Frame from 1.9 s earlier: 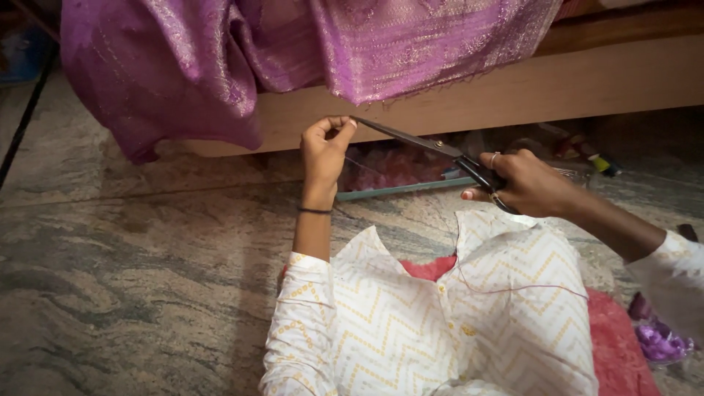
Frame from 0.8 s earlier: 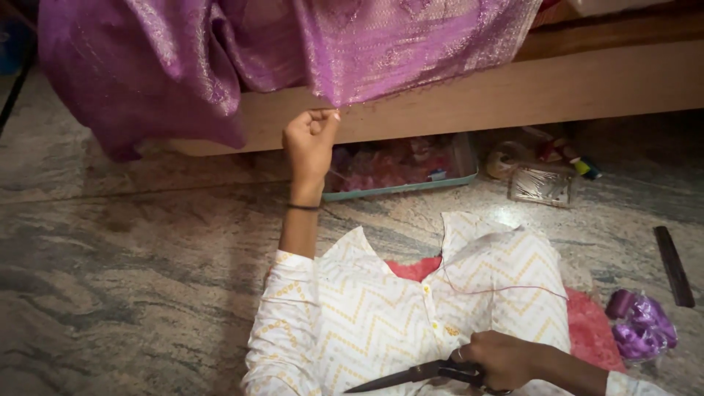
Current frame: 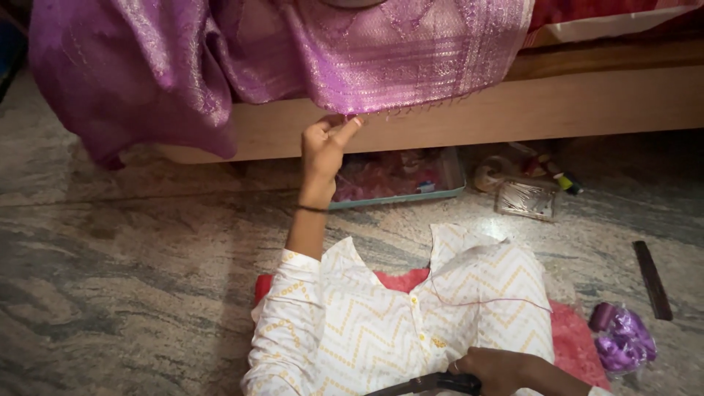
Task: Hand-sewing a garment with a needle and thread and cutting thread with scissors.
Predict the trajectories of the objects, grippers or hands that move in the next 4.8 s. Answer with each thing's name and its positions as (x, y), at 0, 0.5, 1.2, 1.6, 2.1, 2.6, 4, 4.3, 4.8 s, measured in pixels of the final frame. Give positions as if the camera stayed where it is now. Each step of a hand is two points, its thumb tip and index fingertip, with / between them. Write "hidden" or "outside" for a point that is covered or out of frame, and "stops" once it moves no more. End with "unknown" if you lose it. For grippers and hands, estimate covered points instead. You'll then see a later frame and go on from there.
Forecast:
black-handled scissors: (431, 382) (431, 378) (431, 378) (432, 379) (431, 380) (430, 380) (439, 369) stops
needle with purple thread: (486, 301) (486, 301) (486, 301) (486, 301) (486, 301) (486, 301) (469, 266) (438, 278) (429, 265)
purple silk saree: (269, 55) (269, 57) (268, 54) (267, 55) (266, 60) (170, 126) stops
left hand: (359, 119)/(356, 119) (360, 121)/(357, 120) (370, 128)/(353, 144) (352, 127)/(348, 131) (341, 122)/(340, 127) (326, 147)/(325, 137) (248, 256)/(234, 251) (425, 254)/(432, 252) (368, 252)/(366, 251)
right hand: (475, 394)/(456, 381) (480, 395)/(455, 383) (481, 392)/(454, 385) (479, 394)/(453, 385) (477, 395)/(454, 386) (483, 395)/(453, 385) (504, 266)/(500, 259) (447, 285)/(448, 281) (499, 266)/(493, 263)

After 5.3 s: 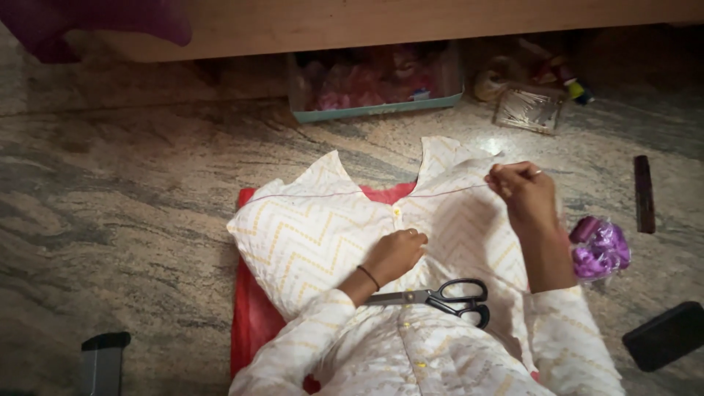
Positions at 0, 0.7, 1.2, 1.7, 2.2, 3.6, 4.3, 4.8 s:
needle with purple thread: (440, 192) (422, 197) (361, 154) (359, 155) (359, 158) stops
left hand: (425, 249)/(423, 246) (402, 186)/(407, 187) (344, 146)/(353, 146) (345, 146)/(354, 148) (346, 153)/(355, 156) stops
right hand: (502, 169)/(506, 171) (438, 169)/(438, 161) (369, 165)/(369, 158) (368, 166)/(367, 159) (370, 170)/(368, 163) stops

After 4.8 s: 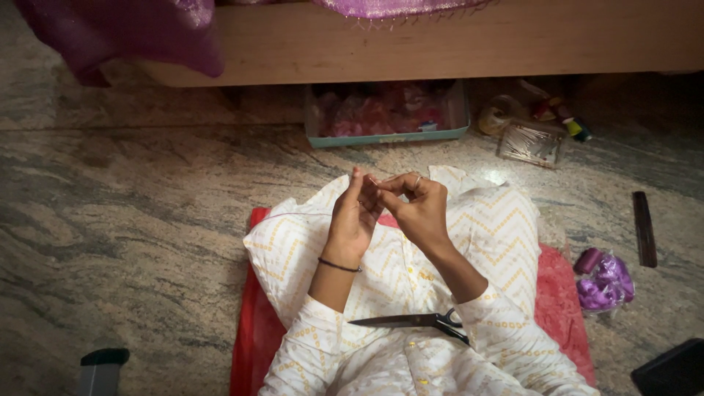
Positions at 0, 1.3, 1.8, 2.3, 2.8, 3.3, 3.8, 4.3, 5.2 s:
needle with purple thread: (373, 181) (359, 95) (344, 78) (342, 74) (338, 71) (337, 71) (334, 71) (339, 74) (341, 83)
purple silk saree: (137, 33) outside outside outside stops
left hand: (356, 173)/(368, 179) (338, 54)/(339, 61) (332, 61)/(338, 66) (331, 63)/(334, 70) (325, 59)/(333, 61) (326, 60)/(333, 61) stops
right hand: (381, 192)/(380, 188) (366, 94)/(366, 83) (346, 83)/(346, 74) (350, 78)/(347, 71) (346, 77)/(343, 69) (343, 75)/(344, 68) (340, 75)/(342, 70) (344, 77)/(344, 76) (351, 89)/(356, 79)

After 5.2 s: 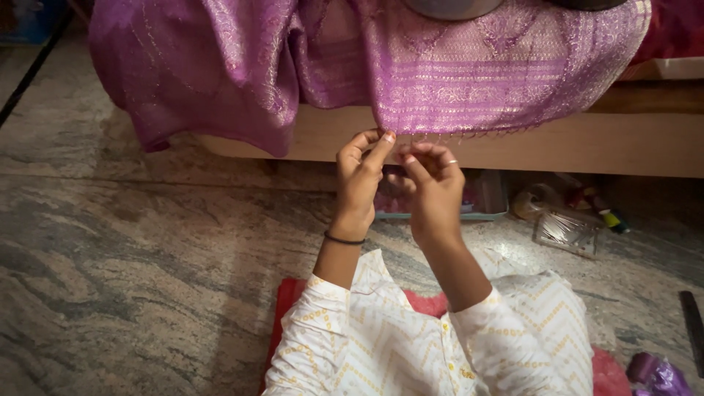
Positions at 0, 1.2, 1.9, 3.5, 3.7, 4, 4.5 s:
needle with purple thread: (401, 152) (397, 168) (425, 245) (498, 265) (472, 281) (454, 218) (407, 231)
purple silk saree: (339, 64) (320, 70) (320, 70) (329, 110) (319, 116) stops
left hand: (389, 135)/(394, 137) (369, 142)/(374, 140) (380, 152)/(385, 147) (393, 142)/(397, 140) (384, 158)/(386, 155) (402, 207)/(400, 205) (393, 244)/(391, 246)
right hand: (410, 158)/(416, 150) (411, 175)/(411, 176) (457, 312)/(453, 315) unknown

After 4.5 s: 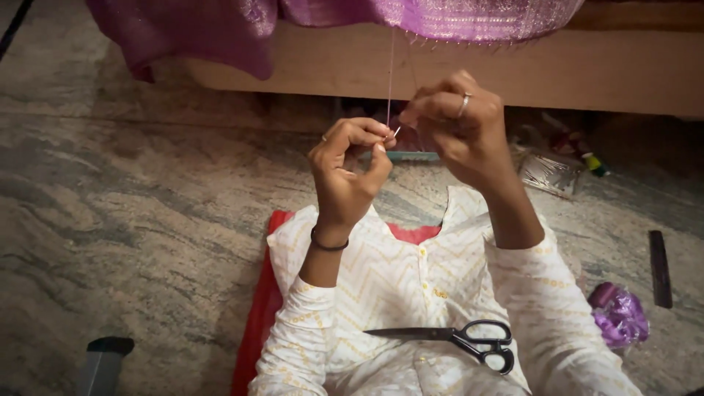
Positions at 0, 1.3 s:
needle with purple thread: (395, 130) (409, 176)
left hand: (381, 144)/(378, 143) (389, 153)/(389, 151)
right hand: (423, 121)/(411, 113) (433, 224)/(441, 219)

